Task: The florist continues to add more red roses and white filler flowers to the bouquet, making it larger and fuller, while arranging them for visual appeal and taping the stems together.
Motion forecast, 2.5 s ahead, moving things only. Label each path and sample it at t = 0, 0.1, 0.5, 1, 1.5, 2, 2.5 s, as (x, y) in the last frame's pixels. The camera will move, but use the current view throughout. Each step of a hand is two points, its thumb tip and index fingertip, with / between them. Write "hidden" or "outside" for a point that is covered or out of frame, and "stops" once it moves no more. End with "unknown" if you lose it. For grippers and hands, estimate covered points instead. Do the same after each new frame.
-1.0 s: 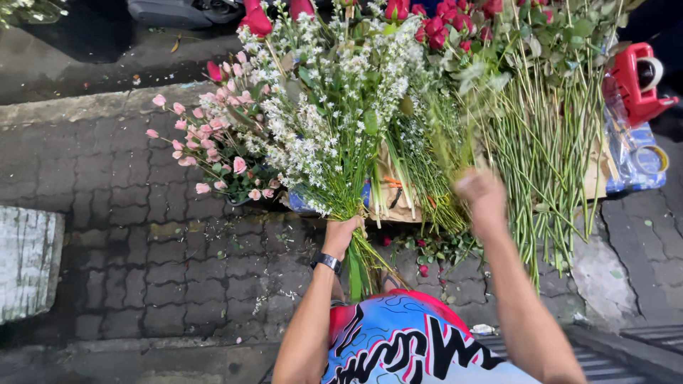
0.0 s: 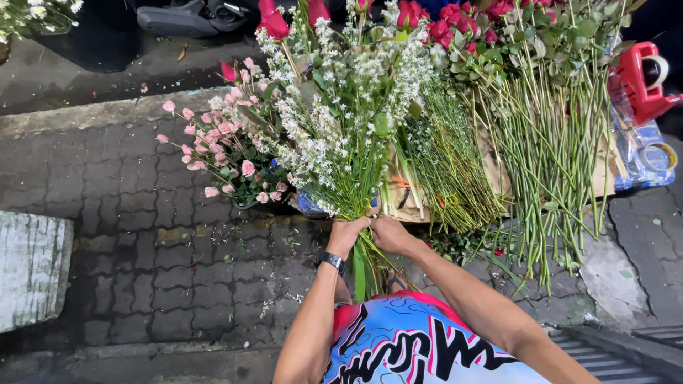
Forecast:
bouquet of red roses and white filler flowers: (341, 126) (342, 128) (339, 119) (344, 100) (348, 107) (353, 112) (351, 113)
left hand: (375, 229)/(368, 221) (377, 227)/(368, 218) (375, 209)/(365, 200) (384, 192)/(373, 187) (380, 202)/(370, 198) (387, 206)/(377, 199) (381, 205)/(371, 200)
right hand: (365, 240)/(369, 239) (370, 244)/(371, 239) (380, 246)/(373, 240) (381, 244)/(379, 242) (380, 248)/(379, 239) (386, 234)/(384, 229) (385, 241)/(378, 238)

